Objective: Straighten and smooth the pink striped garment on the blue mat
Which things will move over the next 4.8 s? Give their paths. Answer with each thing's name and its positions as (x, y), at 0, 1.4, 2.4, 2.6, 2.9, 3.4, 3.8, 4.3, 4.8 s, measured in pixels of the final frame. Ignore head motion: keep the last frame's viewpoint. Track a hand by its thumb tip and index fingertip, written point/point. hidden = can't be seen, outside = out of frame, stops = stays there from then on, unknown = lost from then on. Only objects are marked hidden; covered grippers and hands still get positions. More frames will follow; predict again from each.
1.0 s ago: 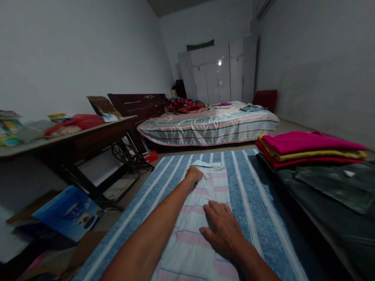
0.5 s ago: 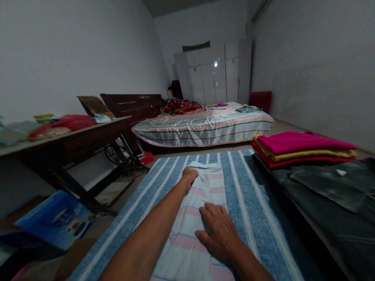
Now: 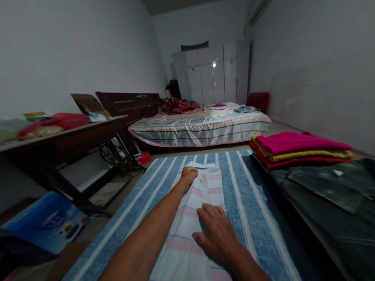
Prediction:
white and pink striped garment: (195, 219) (193, 233) (192, 243) (193, 241) (192, 242) (192, 243) (191, 241) (191, 243) (189, 250)
left hand: (197, 175)/(199, 173) (199, 184)/(202, 186) (178, 216)/(180, 217) (183, 218)/(181, 220) (184, 215)/(181, 217) (186, 221)/(178, 221) (186, 218)/(178, 221) (183, 233)/(174, 233) (180, 247)/(168, 246)
right hand: (197, 236)/(196, 213) (200, 229)/(200, 221) (203, 230)/(201, 221) (202, 231)/(202, 220) (203, 230)/(202, 221) (203, 231)/(202, 219) (203, 230)/(202, 219) (203, 230)/(202, 221) (204, 231)/(203, 218)

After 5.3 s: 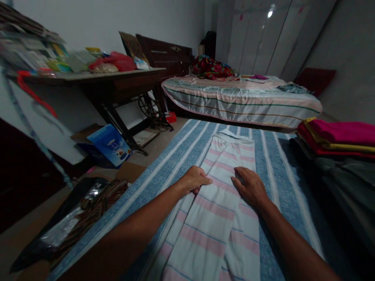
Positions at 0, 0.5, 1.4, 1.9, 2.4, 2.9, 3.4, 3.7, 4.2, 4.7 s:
white and pink striped garment: (221, 190) (222, 197) (224, 202) (223, 208) (221, 212) (223, 209) (222, 207) (222, 211) (221, 209) (221, 208)
left hand: (214, 182)/(206, 181) (205, 202)/(198, 200) (190, 249)/(184, 242) (176, 260)/(176, 251) (186, 273)/outside (184, 264)/(186, 242) (175, 259)/(179, 242) outside/(202, 269) outside/(198, 271) outside/(194, 278)
right hand: (234, 178)/(234, 170) (235, 177)/(235, 171) (215, 239)/(221, 214) outside outside outside/(221, 277) outside outside outside outside

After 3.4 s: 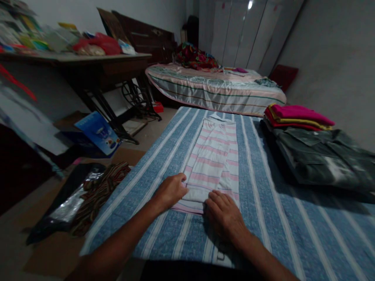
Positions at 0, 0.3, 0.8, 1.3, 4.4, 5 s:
left hand: (185, 189)/(187, 183) (198, 200)/(203, 191) (194, 214)/(201, 193) (190, 214)/(199, 195) (191, 169)/(187, 174) (194, 141)/(193, 145)
right hand: (210, 209)/(205, 203) (207, 212)/(201, 203) (205, 214)/(201, 204) (200, 214)/(199, 203) (219, 194)/(213, 195) (220, 149)/(220, 144)

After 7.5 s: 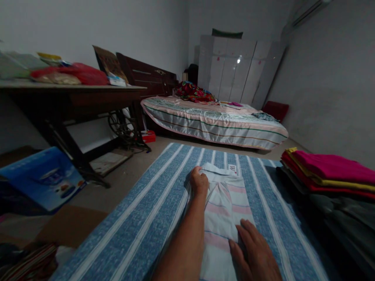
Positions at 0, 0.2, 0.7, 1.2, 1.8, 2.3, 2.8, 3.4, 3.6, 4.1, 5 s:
left hand: (201, 175)/(203, 168) (200, 176)/(202, 167) (200, 173)/(201, 168) (203, 169)/(198, 167) (202, 172)/(195, 168) (203, 172)/(195, 167) (204, 172)/(196, 167) (205, 172)/(199, 167) (205, 172)/(200, 167) (205, 169)/(201, 169) (205, 172)/(199, 166)
right hand: (235, 241)/(237, 228) (225, 198)/(225, 188) (211, 170)/(211, 172) (210, 174)/(209, 175) (206, 162)/(213, 170) (205, 162)/(211, 170) (203, 165)/(211, 171) (204, 168)/(210, 171) stops

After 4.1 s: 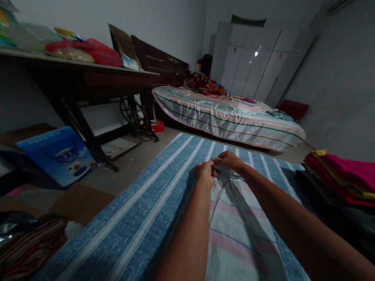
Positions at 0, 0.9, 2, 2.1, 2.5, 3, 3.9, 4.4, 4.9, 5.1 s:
left hand: (215, 163)/(211, 162) (216, 166)/(209, 159) (215, 162)/(211, 162) (215, 162)/(211, 163) (214, 165)/(210, 162) (213, 167)/(210, 161) (216, 164)/(219, 162) (218, 164)/(223, 158) (220, 161)/(220, 160) (218, 163)/(219, 161)
right hand: (212, 159)/(220, 165) (214, 162)/(220, 166) (214, 164)/(223, 164) (212, 165)/(224, 164) (211, 163)/(219, 167) (216, 162)/(221, 168) (217, 158)/(220, 161) (217, 159)/(228, 163) (224, 166)/(234, 165) (224, 166)/(236, 164)

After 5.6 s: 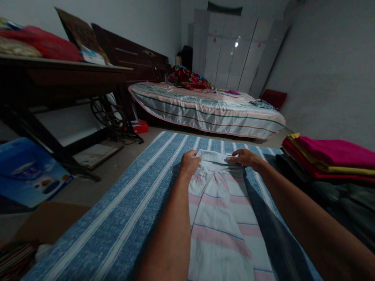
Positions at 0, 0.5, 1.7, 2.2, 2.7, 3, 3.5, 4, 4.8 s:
left hand: (201, 158)/(202, 157) (199, 156)/(199, 156) (202, 153)/(199, 152) (206, 166)/(205, 163) (207, 170)/(205, 168) (205, 164)/(205, 162) (203, 157)/(198, 157) (205, 162)/(204, 159) (196, 160)/(194, 151)
right hand: (226, 159)/(231, 157) (230, 159)/(233, 154) (232, 157)/(236, 152) (232, 169)/(233, 164) (243, 196)/(236, 196) (241, 173)/(244, 174) (228, 157)/(230, 153) (232, 169)/(233, 165) (231, 168)/(233, 160)

